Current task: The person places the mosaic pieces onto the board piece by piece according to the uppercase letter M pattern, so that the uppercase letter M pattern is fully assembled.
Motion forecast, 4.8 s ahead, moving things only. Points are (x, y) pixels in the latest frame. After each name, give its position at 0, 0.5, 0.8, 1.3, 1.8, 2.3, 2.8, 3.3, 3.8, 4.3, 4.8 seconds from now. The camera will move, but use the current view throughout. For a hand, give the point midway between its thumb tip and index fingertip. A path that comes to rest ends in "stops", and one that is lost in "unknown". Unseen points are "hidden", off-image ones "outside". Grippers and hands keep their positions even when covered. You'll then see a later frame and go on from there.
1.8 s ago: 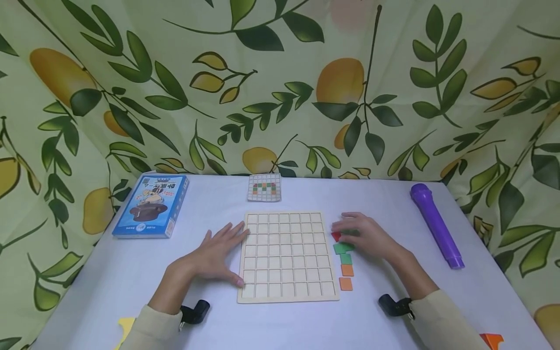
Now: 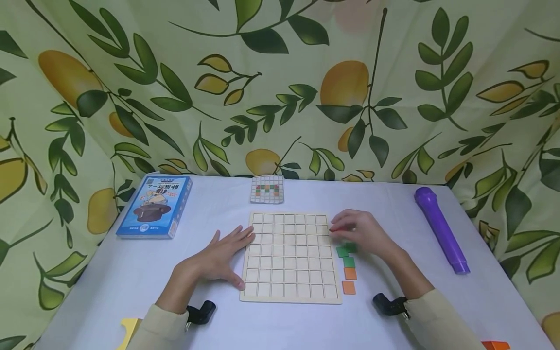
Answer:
red quarter-circle tile: (333, 230) (313, 227) (302, 230) (287, 230) (278, 237) (269, 238) stops
right hand: (334, 235) (316, 233) (304, 236) (289, 238) (278, 240) (268, 243) (270, 245) (269, 245) (270, 245) (270, 245) (286, 237)

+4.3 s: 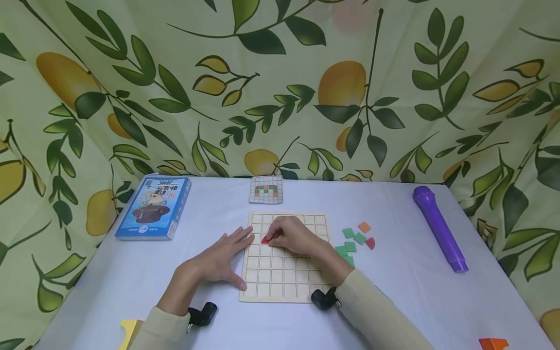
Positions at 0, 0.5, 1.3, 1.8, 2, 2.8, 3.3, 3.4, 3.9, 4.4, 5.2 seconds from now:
green square tile: (347, 233) (347, 233) (347, 233) (347, 233) (347, 233) (349, 235) (349, 237) (350, 236) (348, 235) (338, 234) (300, 236)
right hand: (269, 245) (285, 237) (341, 227) (353, 234) (352, 236) (351, 242) (351, 243) (351, 243) (350, 239) (340, 237) (301, 239)

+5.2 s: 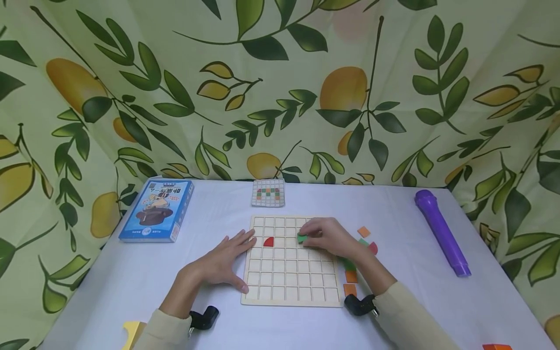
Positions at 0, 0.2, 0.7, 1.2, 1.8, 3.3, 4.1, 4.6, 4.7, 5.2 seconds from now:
green square tile: (302, 239) (295, 239) (283, 240) stops
right hand: (302, 241) (294, 241) (282, 243) (280, 246) (279, 246) (293, 235) (360, 230) (365, 235) stops

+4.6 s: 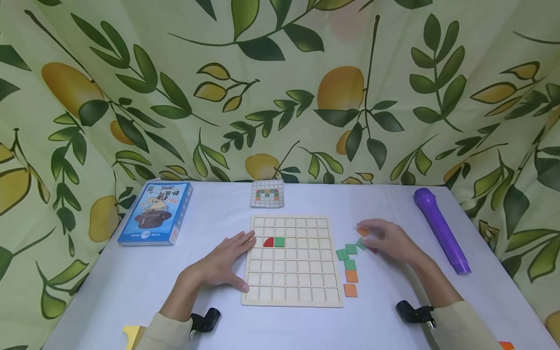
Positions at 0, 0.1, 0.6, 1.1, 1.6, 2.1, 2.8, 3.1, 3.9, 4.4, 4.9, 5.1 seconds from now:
orange square tile: (363, 232) (363, 232) (362, 235) (363, 235) (364, 234) (361, 231) (314, 237) (300, 236) (291, 241) stops
right hand: (364, 235) (365, 235) (365, 238) (365, 239) (366, 237) (363, 231) (317, 240) (302, 241) (291, 247) stops

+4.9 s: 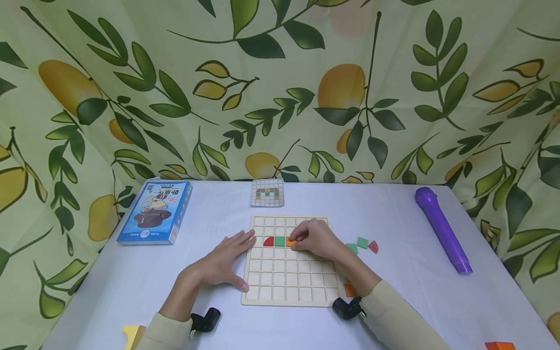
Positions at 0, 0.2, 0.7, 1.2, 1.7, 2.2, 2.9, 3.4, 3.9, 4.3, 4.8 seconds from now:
green square tile: (362, 243) (362, 243) (362, 243) (362, 243) (362, 243) (363, 243) (362, 236) (350, 234) (325, 238) (311, 240) (304, 242)
right hand: (293, 247) (292, 247) (308, 237) (349, 246) (362, 245) (362, 245) (362, 237) (349, 236) (327, 241) (312, 245) (304, 246)

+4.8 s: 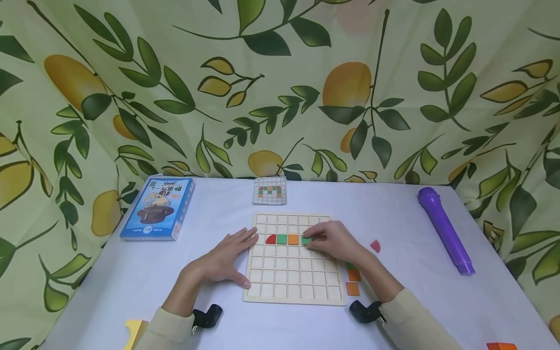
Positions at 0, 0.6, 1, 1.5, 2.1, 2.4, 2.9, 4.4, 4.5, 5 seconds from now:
right hand: (307, 244) (305, 244) (305, 245) (306, 245) (318, 242) (338, 241) (369, 237) (377, 249) stops

